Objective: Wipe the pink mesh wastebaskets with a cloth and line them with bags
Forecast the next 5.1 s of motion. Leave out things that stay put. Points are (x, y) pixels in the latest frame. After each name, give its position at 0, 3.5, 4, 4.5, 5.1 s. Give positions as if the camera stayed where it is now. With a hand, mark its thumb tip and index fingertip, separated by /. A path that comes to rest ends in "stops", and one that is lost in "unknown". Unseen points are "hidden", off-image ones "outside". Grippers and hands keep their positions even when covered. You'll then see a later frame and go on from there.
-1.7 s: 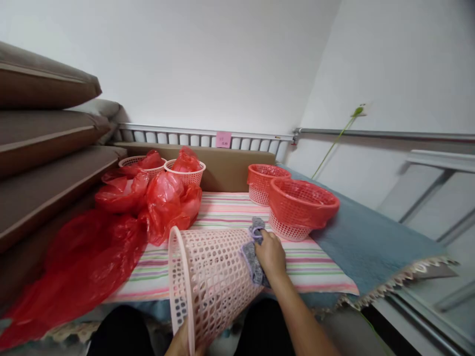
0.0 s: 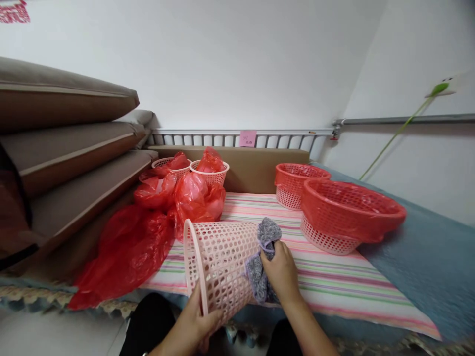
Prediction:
pink mesh wastebasket: (223, 267) hidden (219, 268) (227, 260) (217, 277)
gray cloth with purple trim: (263, 259) (247, 261) (259, 255) (205, 271) (256, 253)
right hand: (265, 251)/(266, 246) (253, 253)/(248, 245) (258, 250)/(257, 241) (214, 270)/(208, 253) (258, 244)/(260, 238)

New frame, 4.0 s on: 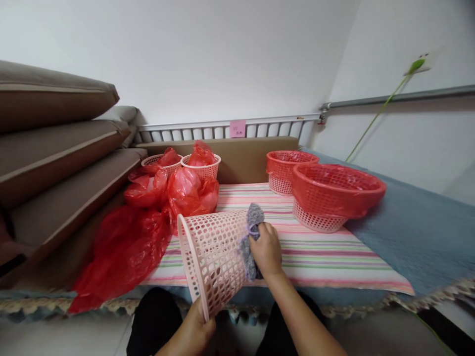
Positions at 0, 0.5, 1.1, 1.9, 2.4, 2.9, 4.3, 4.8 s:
pink mesh wastebasket: (215, 257) (223, 248) (213, 266) (217, 270) (215, 266) hidden hidden (218, 275)
gray cloth with purple trim: (252, 240) (201, 261) (250, 239) (238, 241) (249, 237) (199, 257) (234, 244) (249, 246)
left hand: (224, 313)/(229, 285) (222, 316)/(224, 299) (218, 290)/(209, 254) (225, 313)/(229, 287) (219, 317)/(218, 274) unknown
right hand: (252, 236)/(250, 228) (209, 259)/(202, 244) (252, 230)/(253, 225) (243, 236)/(239, 229) (248, 229)/(247, 222) (211, 257)/(205, 243) (242, 234)/(239, 226) (246, 237)/(245, 230)

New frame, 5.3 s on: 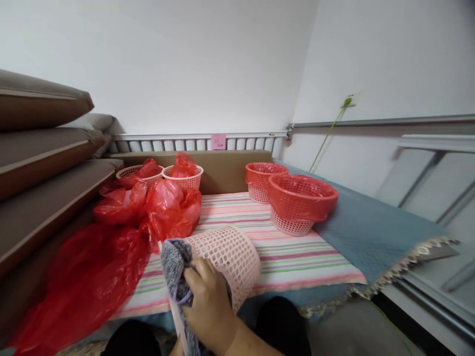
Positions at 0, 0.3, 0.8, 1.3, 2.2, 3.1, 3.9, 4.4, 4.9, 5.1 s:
pink mesh wastebasket: (215, 269) (205, 286) (203, 290) (218, 275) (200, 277) (200, 276) (205, 275) (206, 276) (200, 277) (201, 277)
gray cloth with purple trim: (182, 280) (241, 257) (239, 267) (188, 284) (237, 247) (238, 249) (280, 280) (236, 193) (211, 247) (208, 247)
left hand: (214, 314)/(216, 300) (202, 333)/(212, 298) (205, 314)/(195, 267) (200, 330)/(191, 290) (205, 311)/(197, 275) (202, 303)/(199, 277) (202, 302)/(195, 274) (201, 304)/(199, 279) (201, 302)/(194, 273) (200, 300)/(191, 272)
right hand: (189, 296)/(183, 284) (246, 250)/(243, 244) (232, 250)/(235, 246) (197, 280)/(193, 264) (241, 221)/(229, 226) (248, 224)/(242, 223) (289, 241)/(288, 239) (265, 166)/(259, 164) (213, 271)/(212, 237) (208, 272)/(213, 239)

